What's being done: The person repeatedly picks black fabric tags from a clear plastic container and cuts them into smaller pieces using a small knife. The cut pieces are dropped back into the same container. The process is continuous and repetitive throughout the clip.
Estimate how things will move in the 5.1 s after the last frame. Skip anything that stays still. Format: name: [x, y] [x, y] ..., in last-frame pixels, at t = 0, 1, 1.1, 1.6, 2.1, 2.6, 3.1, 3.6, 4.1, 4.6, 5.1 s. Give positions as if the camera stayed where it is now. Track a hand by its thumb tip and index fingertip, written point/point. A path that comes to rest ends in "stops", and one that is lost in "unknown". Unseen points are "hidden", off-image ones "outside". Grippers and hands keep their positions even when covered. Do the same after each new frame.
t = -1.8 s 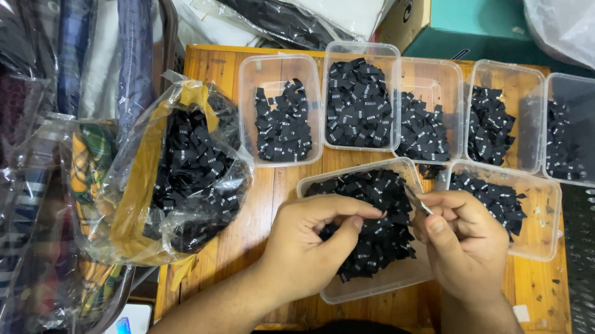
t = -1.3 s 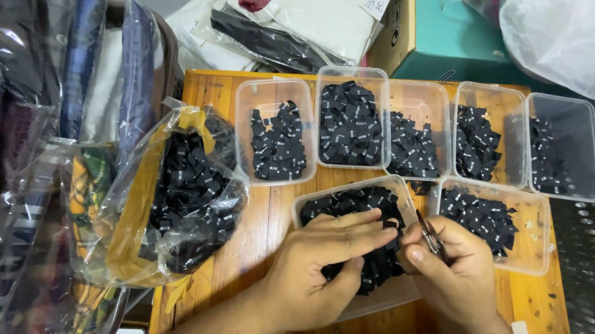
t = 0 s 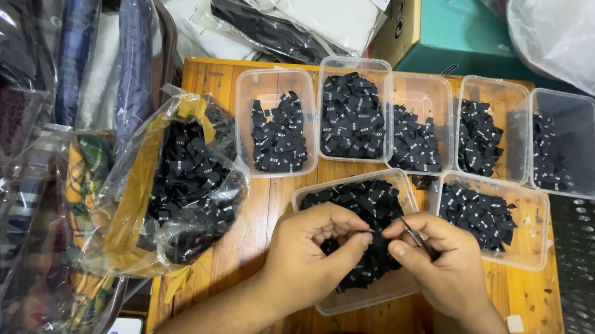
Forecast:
black and silver thread snips: [416, 238] [403, 153] [410, 157] [379, 209] [394, 213] [389, 209] [443, 208] [437, 215] [402, 213] [391, 212] [387, 214]
small black fabric tag: [377, 234] [384, 160] hidden hidden hidden hidden hidden hidden hidden hidden hidden
small black fabric tag: hidden hidden hidden hidden hidden hidden [371, 216] [359, 222] [354, 216] [356, 214] [355, 209]
left hand: [369, 237]/[368, 231] [329, 206]/[347, 201] [329, 207]/[348, 200] [332, 200]/[349, 197] [325, 203]/[342, 200] [330, 203]/[346, 206] [364, 230]/[367, 222] [356, 221]/[355, 226] [353, 220]/[353, 216] [350, 216]/[361, 204] [350, 215]/[355, 201]
right hand: [393, 243]/[389, 235] [391, 153]/[388, 159] [391, 155]/[396, 129] [390, 221]/[389, 199] [383, 211]/[377, 205] [382, 213]/[377, 202] [382, 225]/[421, 227] [381, 228]/[415, 236] [409, 216]/[395, 207] [401, 218]/[386, 206] [395, 216]/[379, 207]

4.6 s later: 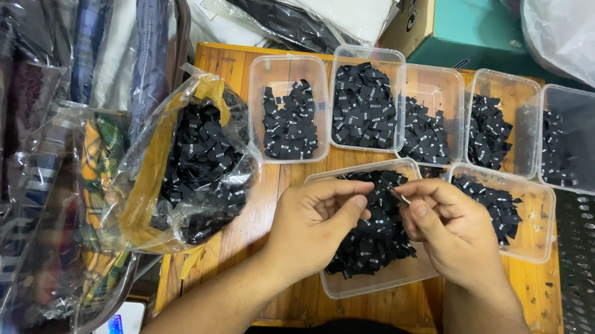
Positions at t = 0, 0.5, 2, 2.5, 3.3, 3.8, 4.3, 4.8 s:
black and silver thread snips: [403, 199] [400, 201] [401, 215] stops
left hand: [365, 200]/[376, 188] [366, 199]/[371, 186] [371, 204]/[370, 202] [374, 206]/[372, 204] [372, 208]/[371, 205] [372, 209]/[370, 206] [371, 204]/[373, 202] [371, 208]/[372, 207]
right hand: [414, 204]/[399, 193] [408, 202]/[391, 194] [396, 225]/[396, 198] [396, 225]/[396, 199] [395, 224]/[394, 201] [395, 224]/[394, 201] [406, 218]/[401, 199] [397, 221]/[394, 198]

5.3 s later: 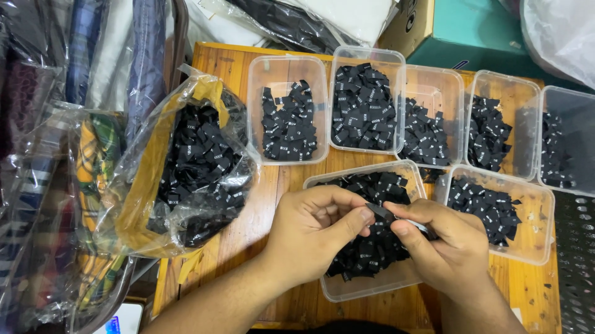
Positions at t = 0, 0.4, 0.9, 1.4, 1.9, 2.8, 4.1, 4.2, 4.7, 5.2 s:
black and silver thread snips: [401, 221] [409, 205] [407, 203] [415, 218] [492, 157] [375, 221] [414, 250] [417, 239] [419, 224] [406, 233]
small black fabric tag: [371, 210] [365, 199] [364, 198] [378, 218] [461, 147] hidden hidden hidden hidden hidden
small black fabric tag: hidden hidden hidden hidden hidden hidden [373, 217] [373, 214] [361, 223] [369, 230]
left hand: [372, 213]/[371, 215] [351, 194]/[374, 188] [347, 192]/[372, 186] [370, 218]/[382, 183] [362, 213]/[374, 181] [339, 209]/[346, 214] [356, 219]/[371, 214] [355, 217]/[371, 211] [352, 220]/[367, 180] [358, 231]/[376, 189]
right hand: [395, 226]/[393, 205] [413, 213]/[406, 197] [411, 207]/[403, 193] [389, 221]/[391, 202] [472, 151]/[478, 147] [394, 222]/[367, 196] [393, 222]/[386, 216] [390, 231]/[387, 211] [394, 215]/[395, 184] [380, 232]/[377, 214]

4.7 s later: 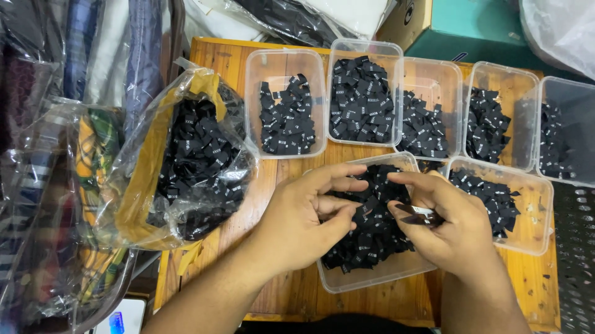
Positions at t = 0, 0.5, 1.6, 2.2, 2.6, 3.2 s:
black and silver thread snips: [417, 215] [405, 224] [406, 203] [403, 211] [401, 214] [400, 215]
small black fabric tag: [360, 214] [368, 221] [364, 204] [361, 199] [365, 204] [365, 206]
left hand: [351, 211]/[365, 171] [357, 221]/[375, 180] [364, 210]/[365, 202] [359, 204]/[360, 201] [358, 205]/[363, 205] [359, 206]/[364, 208]
right hand: [393, 207]/[393, 176] [379, 224]/[377, 206] [418, 203]/[397, 202] [401, 215]/[395, 204] [397, 220]/[393, 207] [393, 222]/[391, 206]

